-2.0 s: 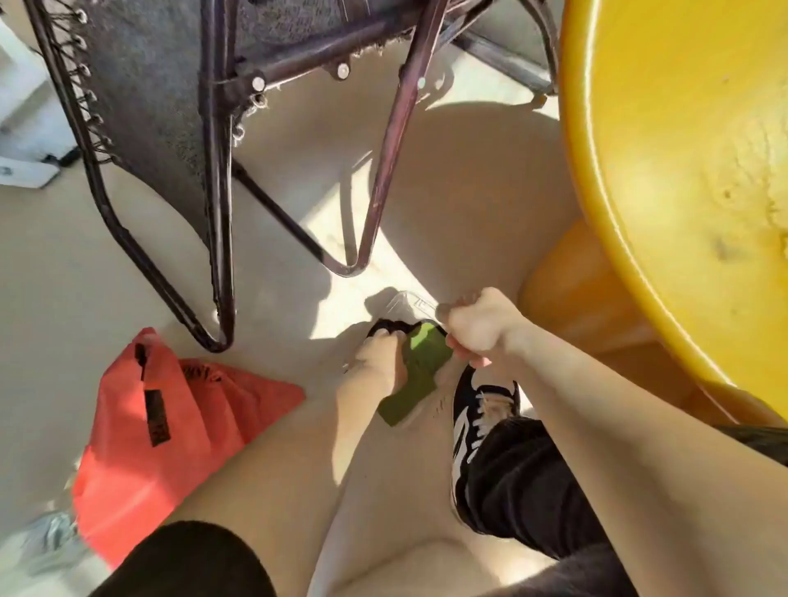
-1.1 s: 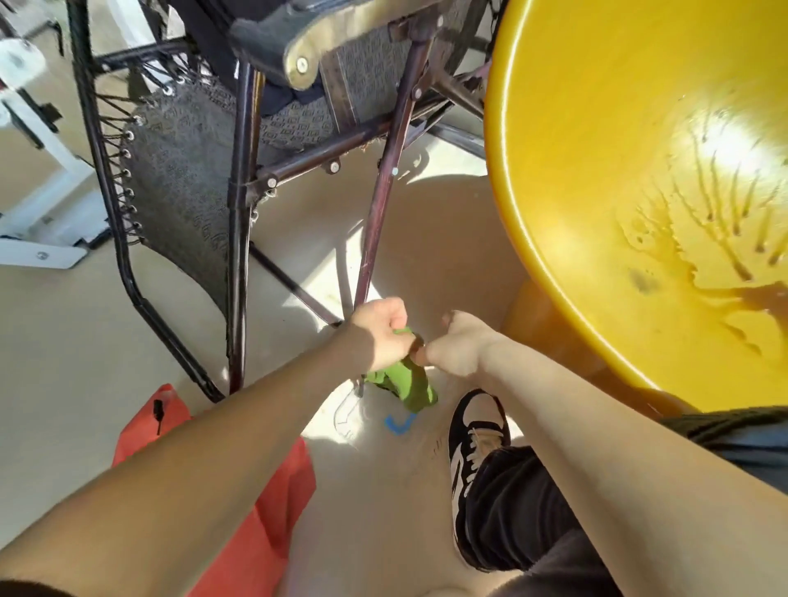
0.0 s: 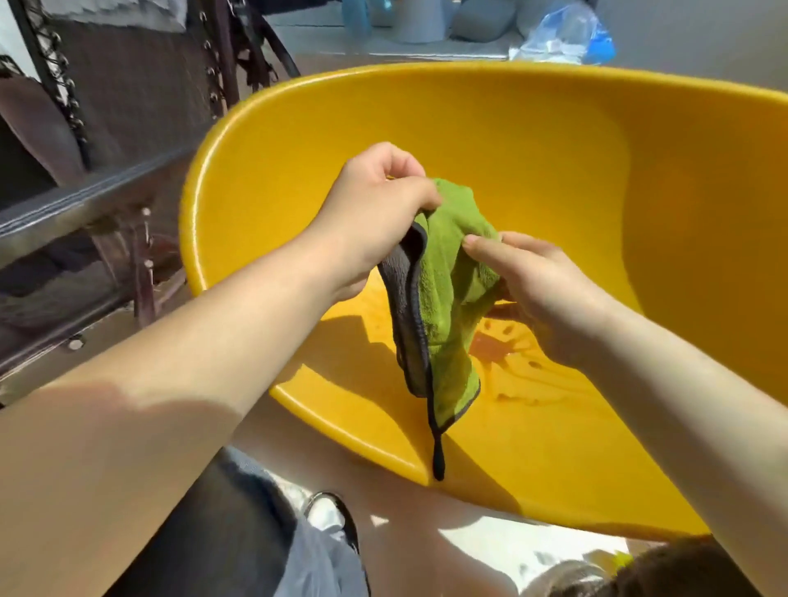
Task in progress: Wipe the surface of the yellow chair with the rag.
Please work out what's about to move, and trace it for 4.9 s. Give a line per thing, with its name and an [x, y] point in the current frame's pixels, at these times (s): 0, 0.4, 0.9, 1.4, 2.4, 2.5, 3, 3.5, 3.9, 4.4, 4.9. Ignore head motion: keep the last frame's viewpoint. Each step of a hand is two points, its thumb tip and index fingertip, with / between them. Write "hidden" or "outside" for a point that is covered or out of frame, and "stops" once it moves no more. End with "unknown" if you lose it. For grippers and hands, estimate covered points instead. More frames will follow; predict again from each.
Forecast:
green rag with dark gray trim: [441, 295] [481, 417] [499, 403] [473, 306] [337, 316] [354, 340] [348, 345] [350, 254] [336, 289] [378, 186] [383, 257]
left hand: [438, 204]/[425, 188] [447, 375]/[449, 371] [516, 427]/[521, 386] [499, 325]/[488, 299] [350, 336]/[347, 303] [378, 371]/[374, 335] [332, 308]/[351, 295] [288, 267]/[309, 256] [287, 249]/[304, 240] [308, 249]/[326, 233] [330, 254]/[345, 237]
right hand: [458, 237]/[459, 245] [513, 381]/[518, 388] [528, 339]/[522, 351] [520, 320]/[521, 343] [423, 328]/[433, 348] [414, 331]/[422, 341] [341, 350]/[353, 302] [346, 263]/[357, 246] [330, 322]/[333, 292] [368, 211]/[377, 185] [395, 269]/[388, 241]

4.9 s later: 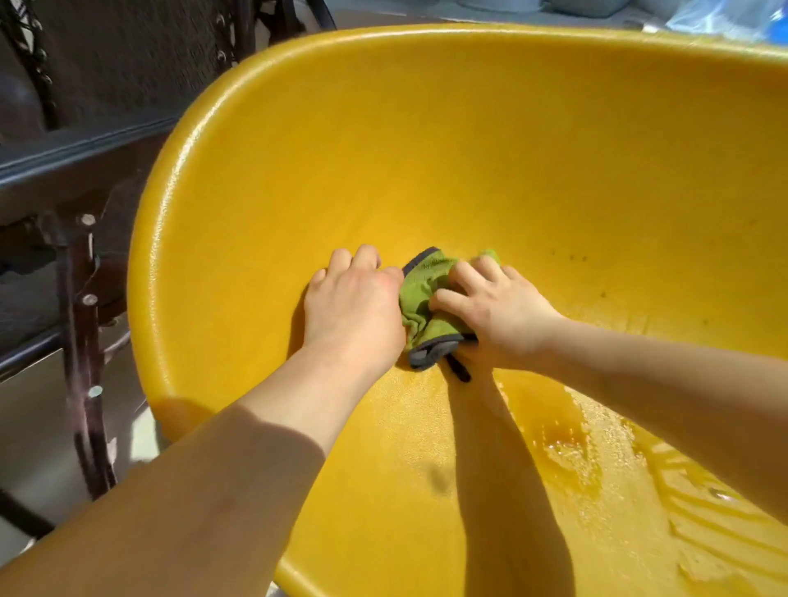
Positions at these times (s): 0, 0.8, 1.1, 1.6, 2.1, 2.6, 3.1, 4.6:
green rag with dark gray trim: [437, 305] [323, 371] [431, 331] [464, 356] [577, 278] [491, 446] [586, 417] [694, 394]
left hand: [370, 304]/[392, 278] [295, 270]/[321, 265] [372, 312]/[393, 305] [407, 343]/[428, 338] [450, 368]/[470, 350] [429, 389]/[443, 377] [479, 450]/[493, 437] [610, 448]/[617, 455]
right hand: [454, 324]/[447, 282] [321, 421]/[316, 370] [442, 365]/[423, 324] [465, 404]/[462, 360] [584, 317]/[590, 274] [485, 501]/[491, 447] [590, 454]/[598, 413] [659, 438]/[682, 412]

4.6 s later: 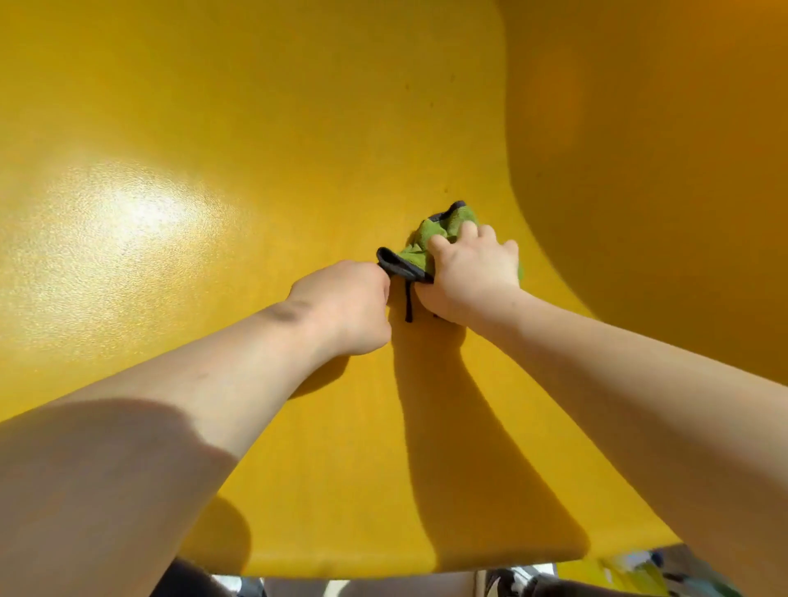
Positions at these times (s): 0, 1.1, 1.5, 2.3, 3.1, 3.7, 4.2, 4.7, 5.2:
green rag with dark gray trim: [441, 246] [614, 406] outside [523, 274] [391, 275] [361, 307] [356, 112] [602, 217] [615, 56]
left hand: [363, 311]/[376, 316] [481, 378]/[510, 365] [504, 357]/[525, 343] [501, 303]/[528, 271] [405, 315]/[405, 279] [402, 328]/[377, 295] [384, 94]/[350, 87] [633, 233]/[620, 205] [646, 22]/[605, 10]
right hand: [420, 292]/[441, 265] [617, 431]/[612, 381] [731, 301]/[735, 273] [595, 203]/[580, 202] [478, 233]/[472, 233] [454, 224]/[454, 230] [553, 97]/[550, 93] [708, 90]/[725, 73] outside

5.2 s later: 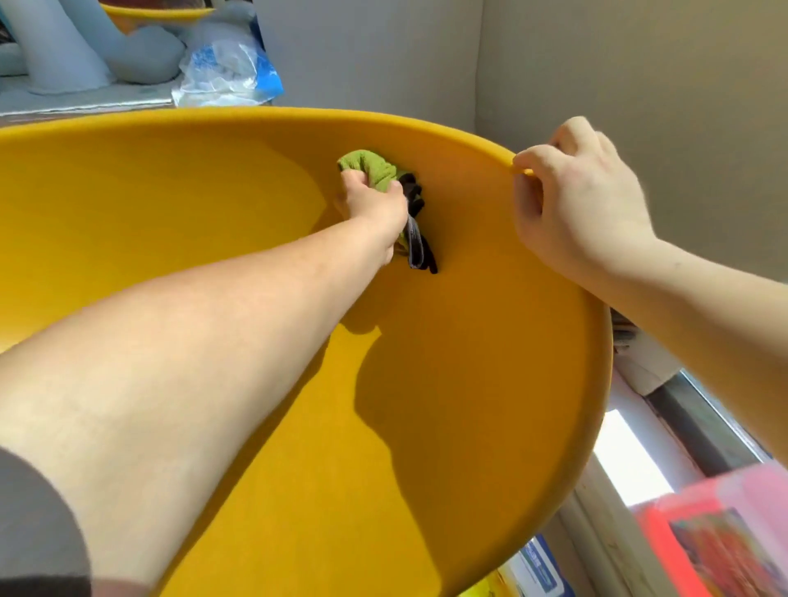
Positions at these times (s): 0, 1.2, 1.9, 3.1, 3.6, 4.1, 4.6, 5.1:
green rag with dark gray trim: [388, 197] [306, 514] outside [82, 574] [30, 522] outside outside outside
left hand: [396, 177]/[373, 169] [302, 527]/[310, 475] outside outside outside outside outside outside
right hand: [532, 171]/[536, 167] [327, 394]/[342, 399] [84, 515]/[129, 500] [85, 568]/[130, 492] outside/[42, 480] outside outside outside

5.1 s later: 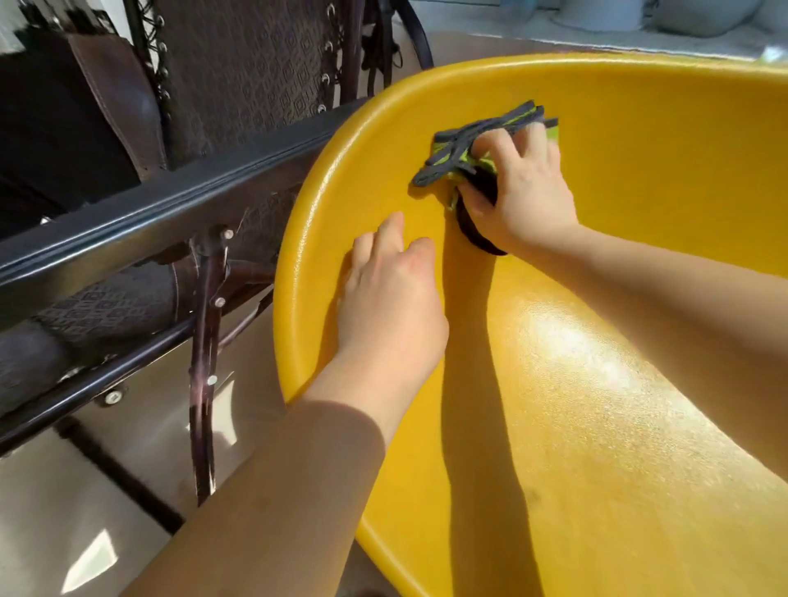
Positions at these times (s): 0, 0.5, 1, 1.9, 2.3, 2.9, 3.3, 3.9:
green rag with dark gray trim: [480, 160] [504, 342] [616, 125] [647, 436] [692, 593] outside [758, 499] [770, 254]
left hand: [411, 280]/[421, 242] [458, 327]/[462, 293] [522, 337]/[525, 298] [553, 400]/[568, 377] [648, 490]/[670, 460] outside [615, 441]/[615, 406] [635, 357]/[634, 328]
right hand: [469, 184]/[485, 150] [497, 389]/[489, 355] [615, 167]/[624, 123] [657, 446]/[648, 404] outside/[676, 573] outside [720, 493]/[720, 469] [783, 278]/[755, 272]

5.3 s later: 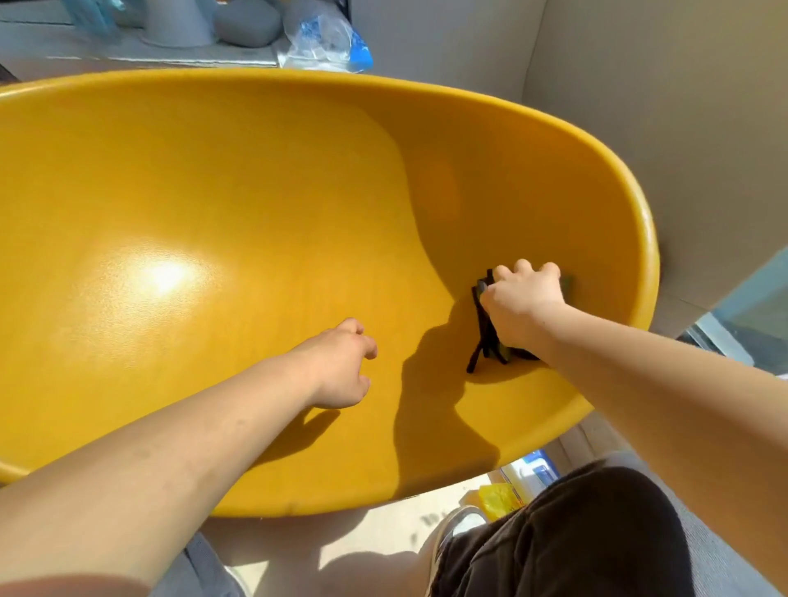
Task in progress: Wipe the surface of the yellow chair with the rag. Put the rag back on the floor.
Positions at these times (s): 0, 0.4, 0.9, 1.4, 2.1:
green rag with dark gray trim: [507, 322] [480, 365] [331, 350] [304, 352] outside
left hand: [367, 374]/[373, 348] [344, 395]/[349, 369] [284, 336]/[285, 327] [278, 308]/[276, 296] outside
right hand: [516, 314]/[508, 298] [457, 390]/[458, 360] [348, 332]/[334, 343] [320, 305]/[304, 317] outside

